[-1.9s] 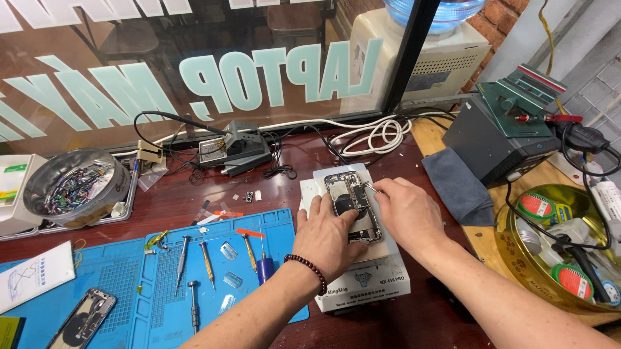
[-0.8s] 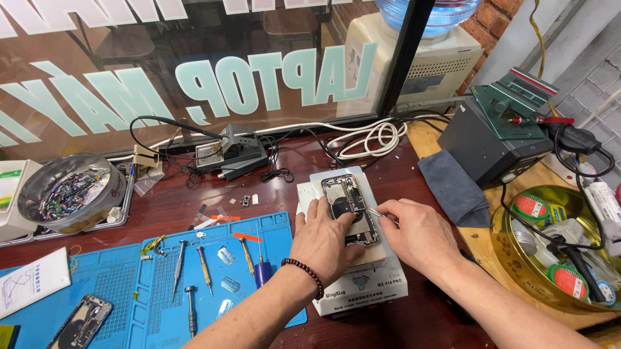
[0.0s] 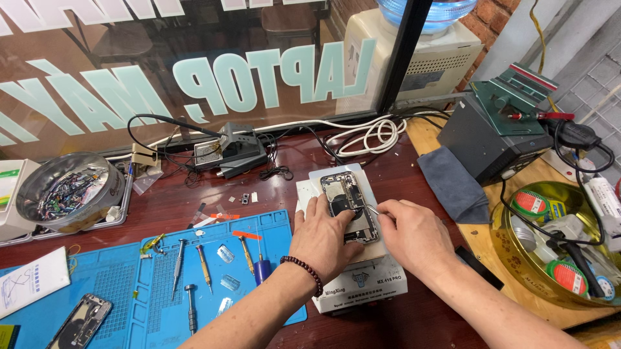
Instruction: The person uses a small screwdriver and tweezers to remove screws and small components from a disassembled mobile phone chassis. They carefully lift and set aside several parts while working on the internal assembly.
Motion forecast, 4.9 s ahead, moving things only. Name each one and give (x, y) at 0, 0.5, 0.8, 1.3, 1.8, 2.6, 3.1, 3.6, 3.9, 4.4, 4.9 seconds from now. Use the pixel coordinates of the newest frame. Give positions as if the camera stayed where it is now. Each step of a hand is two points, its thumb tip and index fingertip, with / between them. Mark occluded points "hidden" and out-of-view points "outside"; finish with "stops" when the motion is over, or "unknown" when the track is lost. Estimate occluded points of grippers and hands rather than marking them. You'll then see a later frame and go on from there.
curved metal tweezers: (379, 213) (376, 213) (377, 213) (374, 211) (366, 214) (364, 179) (364, 174) (368, 182) (369, 181) (356, 194) (363, 175)
left hand: (360, 251)/(352, 213) (360, 250)/(350, 215) (360, 250)/(350, 215) (358, 250)/(350, 214) (359, 249)/(350, 214) (361, 252)/(353, 215) (355, 219)/(336, 194) (331, 200)/(323, 182) (336, 200)/(328, 181) (330, 176)/(334, 180) (325, 187)/(327, 191)
right hand: (382, 217)/(381, 211) (379, 218)/(379, 214) (380, 218)/(375, 216) (373, 219)/(372, 211) (370, 222)/(368, 212) (369, 181)/(368, 174) (366, 182)/(363, 180) (368, 189)/(365, 181) (367, 185)/(366, 183) (345, 188)/(339, 188) (361, 173)/(355, 178)

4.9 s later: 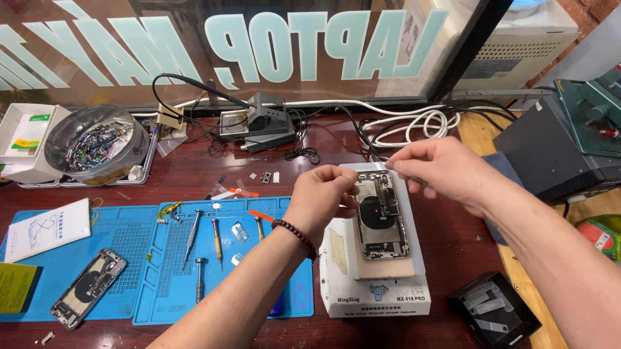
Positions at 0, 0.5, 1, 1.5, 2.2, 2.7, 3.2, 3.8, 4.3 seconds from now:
curved metal tweezers: (398, 170) (385, 175) (382, 175) (370, 165) (369, 168) (391, 174) (376, 154) (341, 187) (237, 225)
left hand: (353, 176)/(354, 181) (368, 186)/(356, 192) (367, 189)/(352, 196) (371, 190)/(355, 195) (374, 189)/(357, 195) (372, 189)/(355, 194) (368, 183)/(355, 192) (341, 182)/(340, 187) (247, 211)/(241, 223)
right hand: (395, 168)/(387, 171) (385, 178)/(387, 179) (381, 177)/(378, 174) (376, 181)/(376, 173) (376, 183)/(378, 172) (386, 179)/(394, 183) (376, 154)/(377, 159) (320, 153)/(331, 157) (230, 186)/(240, 201)

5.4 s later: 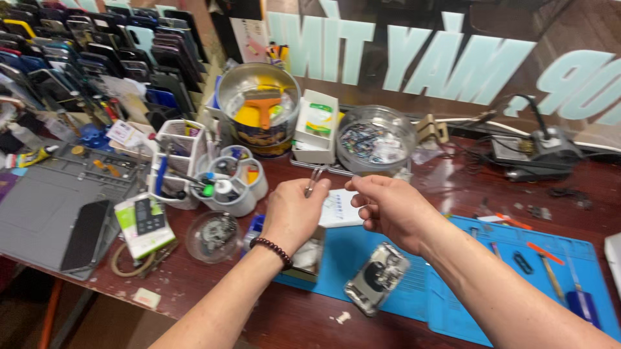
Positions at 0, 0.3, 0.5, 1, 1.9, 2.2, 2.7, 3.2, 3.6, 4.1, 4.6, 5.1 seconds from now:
curved metal tweezers: (311, 184) (215, 189) (221, 189) (265, 131) (595, 229) outside (591, 246) (583, 247) (581, 248) stops
flat metal pry tool: hidden hidden hidden (350, 130) outside outside outside outside outside outside outside outside
left hand: (325, 183)/(320, 198) (208, 196)/(208, 197) (212, 194)/(216, 196) (301, 137)/(309, 133) outside outside outside/(606, 263) (612, 264)/(581, 233) (612, 265)/(581, 234) (610, 263)/(578, 232) stops
right hand: (356, 182)/(348, 191) (279, 187)/(276, 191) (291, 183)/(286, 186) (354, 163)/(345, 165) outside outside outside outside outside outside outside outside

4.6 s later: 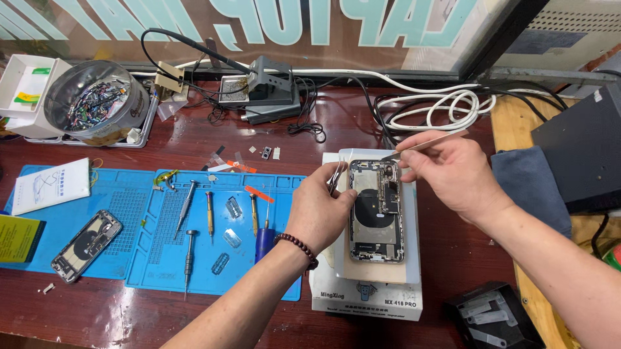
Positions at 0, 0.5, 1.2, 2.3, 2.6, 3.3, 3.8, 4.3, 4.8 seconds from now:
flat metal pry tool: (423, 144) (418, 145) (411, 180) (416, 147) (407, 175) (420, 147) (411, 185) (421, 153) (437, 138)
right hand: (406, 154)/(397, 150) (402, 157)/(394, 155) (395, 180)/(387, 167) (398, 160)/(390, 159) (398, 174)/(393, 164) (403, 155)/(394, 154) (395, 182)/(388, 170) (402, 161)/(393, 157) (417, 148)/(416, 135)

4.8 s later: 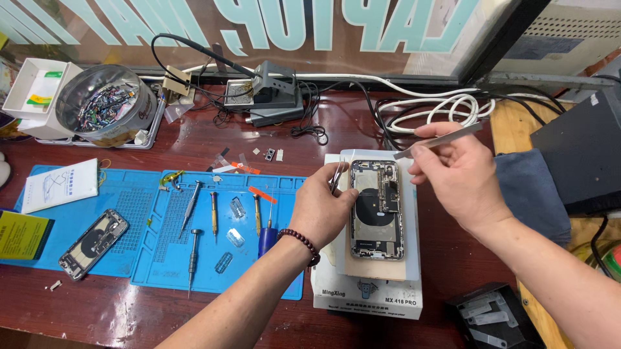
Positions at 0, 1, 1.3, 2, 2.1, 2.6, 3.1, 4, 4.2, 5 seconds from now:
curved metal tweezers: (337, 178) (350, 178) (361, 175) (380, 187) (379, 186) (372, 184) (374, 184) (373, 186) (374, 185) (373, 179)
flat metal pry tool: (438, 141) (431, 192) (426, 197) (438, 189) (436, 187) (425, 183) (409, 181) (427, 197) (425, 200) (430, 196)
left hand: (355, 191)/(344, 165) (358, 198)/(354, 191) (372, 188)/(371, 183) (384, 203)/(381, 199) (384, 200)/(378, 199) (379, 196)/(372, 198) (381, 197)/(375, 197) (382, 200)/(376, 198) (380, 201)/(374, 199) (376, 190)/(367, 186)
right hand: (418, 151)/(417, 138) (414, 187)/(408, 186) (414, 194)/(413, 191) (424, 185)/(417, 186) (420, 182)/(415, 186) (412, 181)/(409, 183) (397, 187)/(401, 182) (421, 187)/(405, 189) (422, 187)/(405, 193) (418, 191)/(411, 186)

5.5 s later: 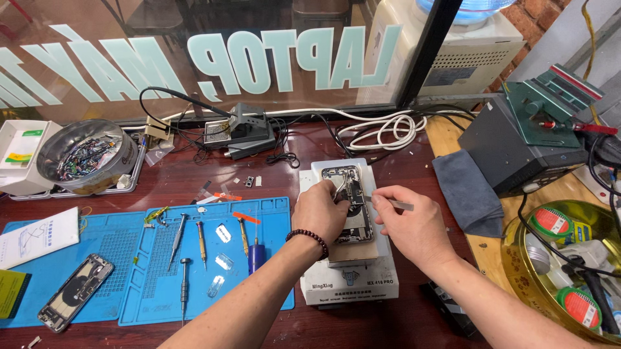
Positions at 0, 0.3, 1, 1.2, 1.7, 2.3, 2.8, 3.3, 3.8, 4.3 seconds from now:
open phone chassis with logic board: (347, 205) (347, 205) (347, 205) (347, 205) (347, 205) (347, 205) (347, 206) (332, 199) (345, 204) (344, 204)
curved metal tweezers: (340, 191) (342, 194) (346, 196) (344, 196) (340, 196) (328, 196) (312, 194) (312, 196) (298, 197) (362, 211)
flat metal pry tool: (390, 203) (378, 204) (379, 201) (379, 204) (374, 194) (395, 180) (384, 213) (369, 197) (391, 207) (353, 204)
left hand: (348, 204)/(335, 196) (350, 206)/(338, 201) (349, 204)/(338, 204) (348, 206)/(336, 204) (349, 210)/(337, 207) (342, 203)/(329, 203) (320, 205)/(316, 208) (318, 206)/(318, 205) (311, 189)/(310, 196) (348, 175)/(361, 176)
right hand: (375, 198)/(371, 198) (368, 203)/(369, 199) (367, 200)/(369, 201) (367, 202)/(370, 199) (362, 193)/(365, 186) (395, 173)/(389, 181) (366, 222)/(372, 222) (338, 209)/(340, 206) (366, 215)/(368, 216) (361, 158)/(339, 170)

